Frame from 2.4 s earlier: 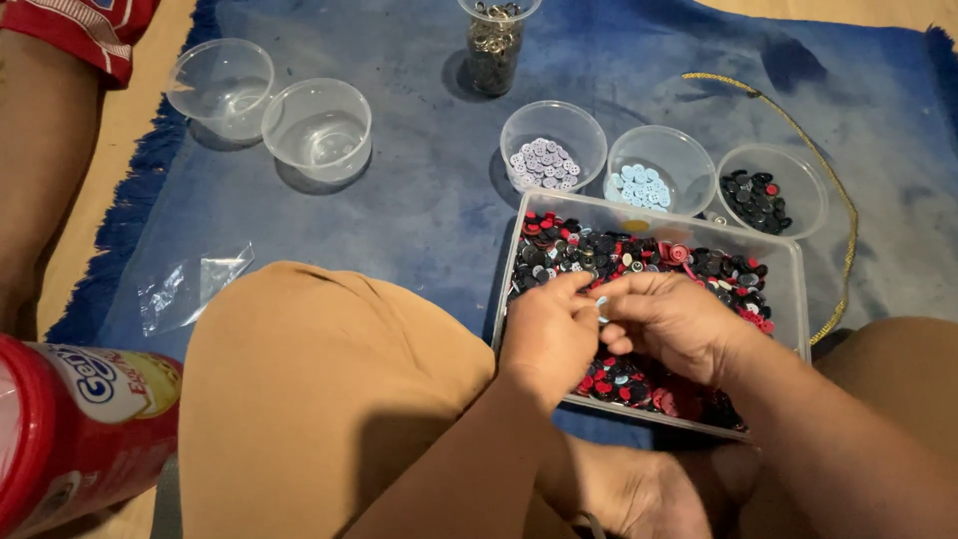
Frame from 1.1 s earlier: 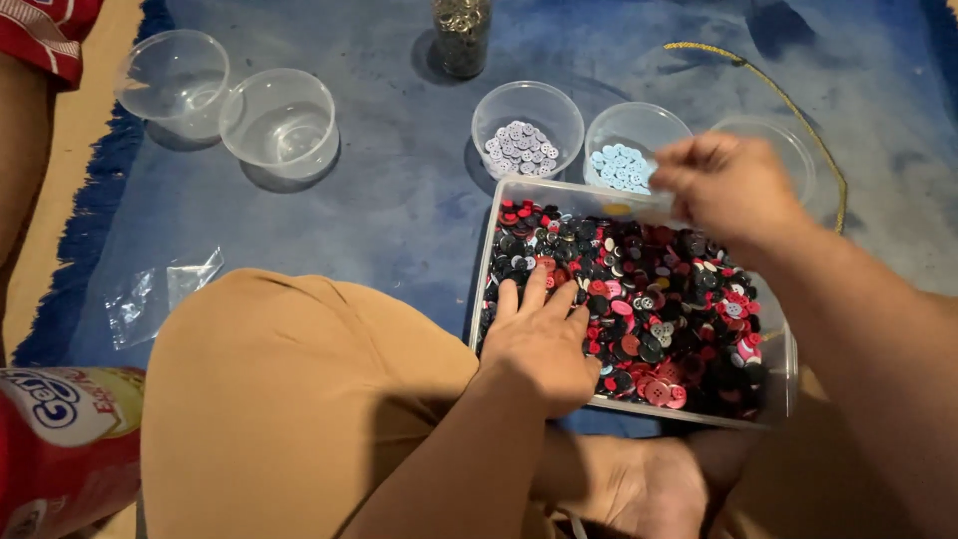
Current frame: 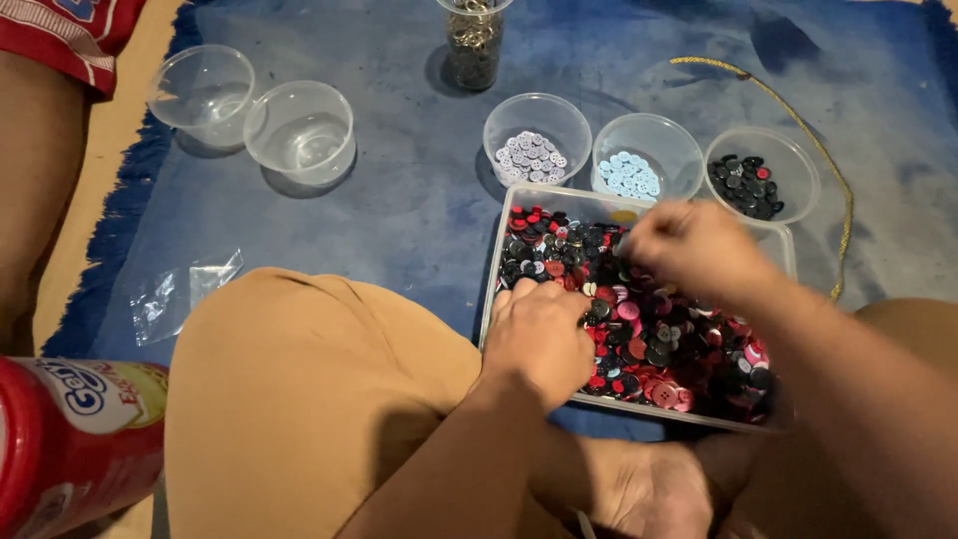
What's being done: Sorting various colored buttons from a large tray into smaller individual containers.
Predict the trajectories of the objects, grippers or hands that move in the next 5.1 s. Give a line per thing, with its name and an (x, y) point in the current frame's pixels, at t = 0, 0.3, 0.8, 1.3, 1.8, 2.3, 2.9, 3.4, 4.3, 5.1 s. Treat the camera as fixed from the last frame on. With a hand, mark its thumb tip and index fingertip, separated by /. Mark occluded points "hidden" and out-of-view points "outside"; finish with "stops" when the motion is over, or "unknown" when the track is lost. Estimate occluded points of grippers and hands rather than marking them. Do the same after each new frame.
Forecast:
left hand: (580, 332)/(587, 307) (563, 343)/(567, 339) (565, 344)/(566, 345) (551, 340)/(556, 345) (559, 320)/(561, 325) (561, 334)/(558, 339) (586, 325)/(587, 330) (580, 325)/(583, 334) (576, 344)/(580, 352) (571, 326)/(586, 329)
right hand: (637, 246)/(632, 251) (643, 238)/(635, 232) (618, 359)/(615, 349) (641, 330)/(633, 321) (608, 363)/(602, 349) (626, 326)/(635, 328) (639, 304)/(630, 301) (652, 258)/(641, 262) (645, 342)/(638, 338) (600, 363)/(601, 352)

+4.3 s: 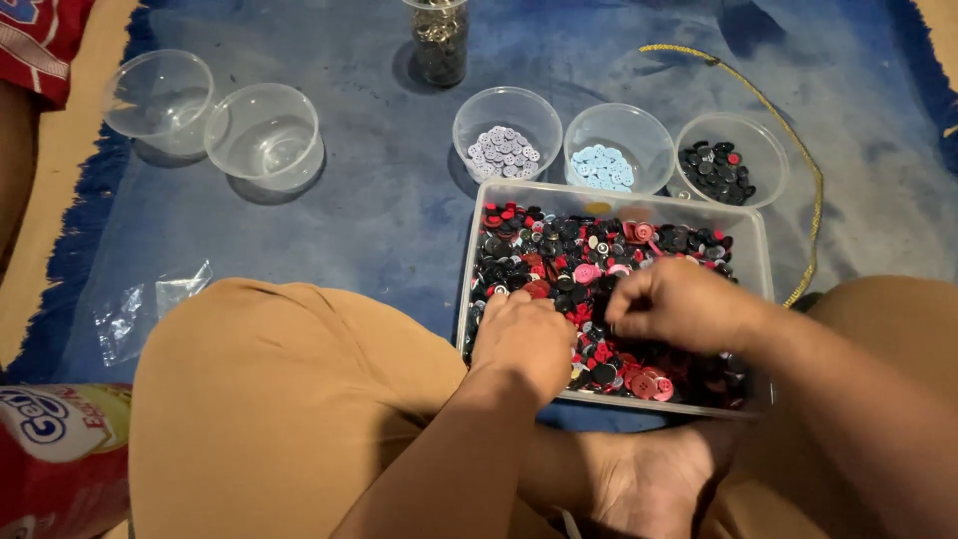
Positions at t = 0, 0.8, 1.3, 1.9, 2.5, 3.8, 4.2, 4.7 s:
lavender button: hidden hidden (574, 327) (564, 317) (592, 295) hidden hidden hidden
left hand: (558, 341)/(562, 348) (550, 323)/(567, 326) (555, 327)/(567, 343) (556, 322)/(555, 295) (545, 310)/(551, 296) (546, 352)/(552, 362) (550, 322)/(564, 340) (558, 321)/(566, 328)
right hand: (625, 335)/(618, 331) (583, 359)/(583, 347) (592, 325)/(586, 334) (571, 328)/(564, 311) (599, 289)/(591, 287) (598, 350)/(592, 338) (596, 342)/(597, 335) (600, 319)/(603, 321)

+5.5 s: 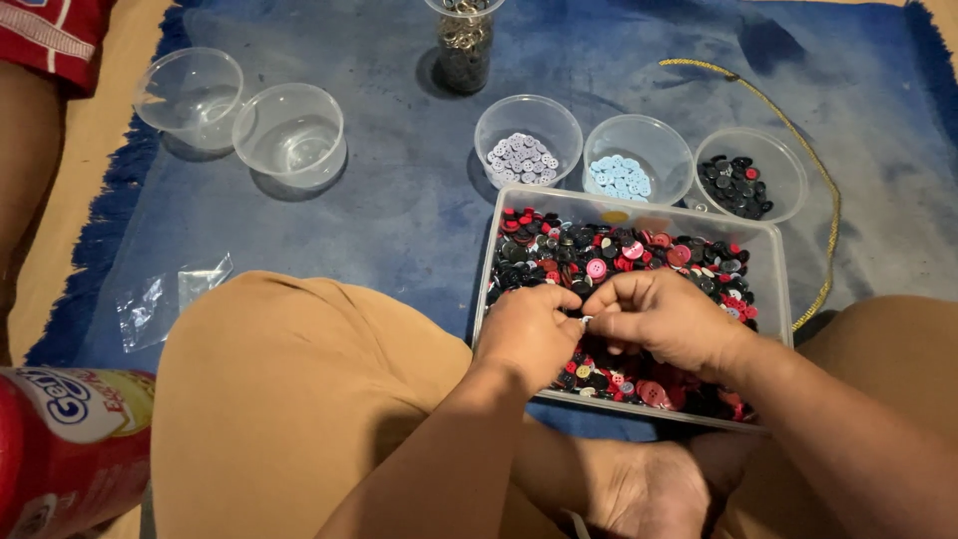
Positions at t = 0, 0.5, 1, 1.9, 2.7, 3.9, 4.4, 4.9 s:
left hand: (571, 330)/(575, 315) (559, 328)/(569, 304) (555, 344)/(556, 331) (553, 358)/(556, 355) (571, 322)/(577, 334) (556, 317)/(563, 286) (557, 314)/(566, 293) (560, 359)/(556, 358)
right hand: (593, 329)/(589, 322) (597, 307)/(595, 300) (582, 329)/(564, 311) (590, 351)/(589, 335) (581, 322)/(586, 312) (579, 327)/(571, 320) (591, 168)/(578, 156) (653, 353)/(638, 358)

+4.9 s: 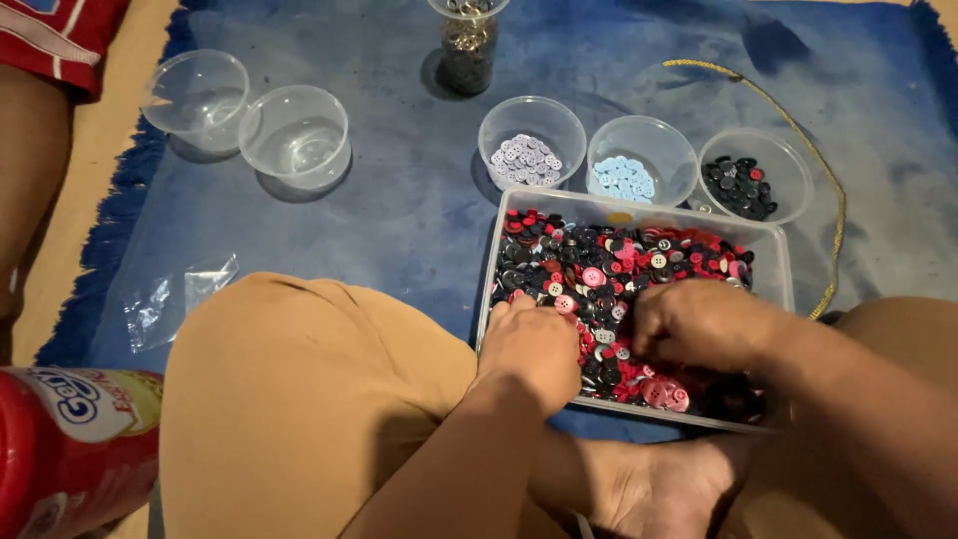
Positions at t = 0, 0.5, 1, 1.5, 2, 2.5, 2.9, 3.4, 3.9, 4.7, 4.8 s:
lavender button: hidden hidden hidden hidden hidden (582, 317) (593, 194) hidden hidden hidden hidden
left hand: (563, 357)/(559, 356) (565, 350)/(559, 355) (580, 328)/(583, 340) (567, 323)/(575, 344) (572, 329)/(576, 340) (569, 321)/(578, 334) (561, 312)/(569, 308) (558, 341)/(555, 323) (564, 353)/(575, 339) (577, 356)/(573, 346) (566, 357)/(557, 357)
right hand: (656, 351)/(641, 356) (604, 339)/(592, 331) (605, 337)/(604, 347) (622, 321)/(620, 319) (601, 335)/(613, 335) (594, 326)/(596, 329) (579, 174)/(580, 175) (655, 319)/(623, 317) (687, 297)/(662, 291) (611, 328)/(589, 322) (636, 313)/(619, 305)

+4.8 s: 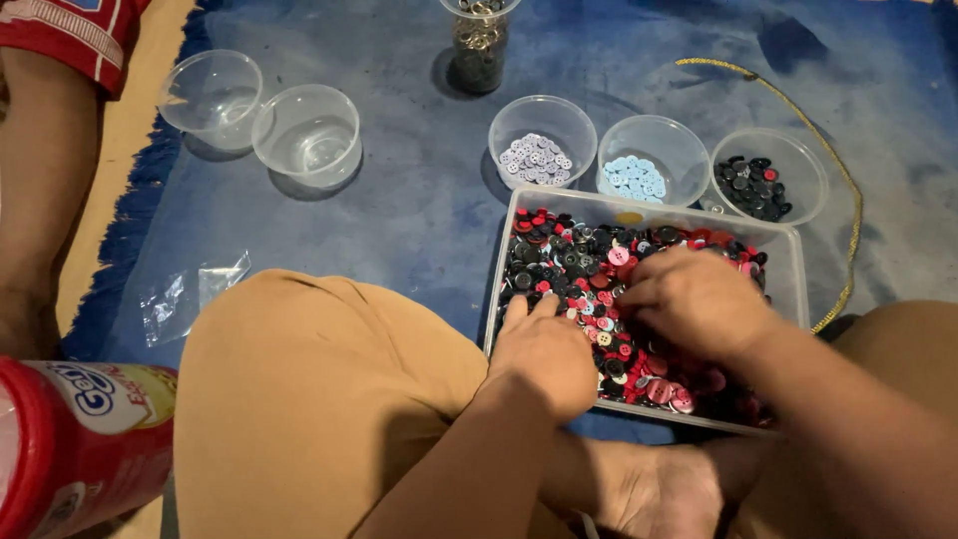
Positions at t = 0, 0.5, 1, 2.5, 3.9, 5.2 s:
left hand: (575, 357)/(566, 357) (589, 354)/(584, 321) (590, 356)/(569, 328) (566, 328)/(586, 318) (573, 330)/(584, 306) (591, 335)/(595, 321)
right hand: (646, 313)/(629, 305) (613, 335)/(607, 325) (623, 330)/(623, 320) (583, 309)/(577, 307) (702, 322)/(697, 315) (659, 291)/(660, 315)

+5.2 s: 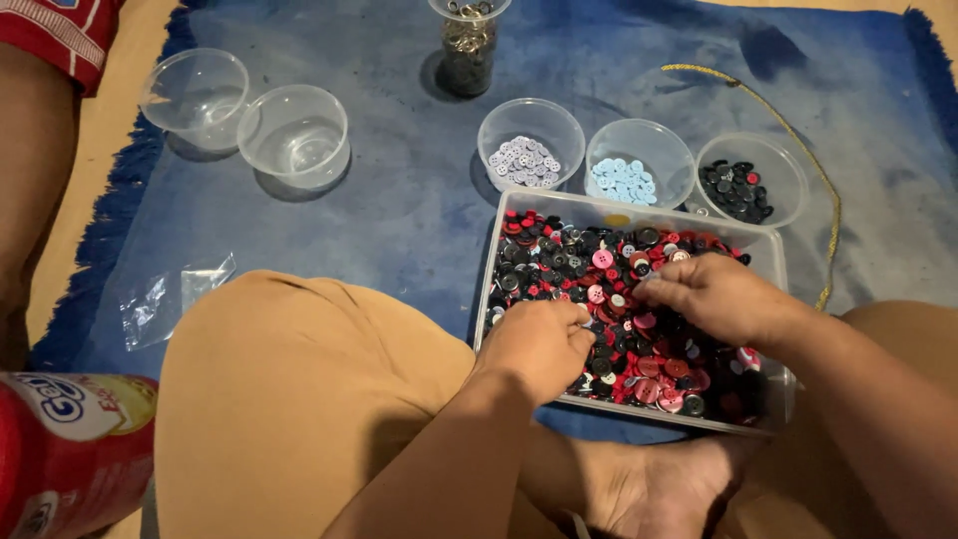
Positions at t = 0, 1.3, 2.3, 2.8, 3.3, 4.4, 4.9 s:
left hand: (581, 337)/(585, 323) (567, 321)/(572, 323) (545, 304)/(552, 265) (544, 345)/(556, 329) (561, 354)/(575, 345) (571, 324)/(587, 324) (568, 330)/(574, 302)
right hand: (648, 294)/(649, 317) (592, 314)/(592, 327) (527, 343)/(514, 307) (692, 316)/(664, 299) (613, 333)/(606, 328) (645, 333)/(648, 330) (594, 343)/(583, 341)

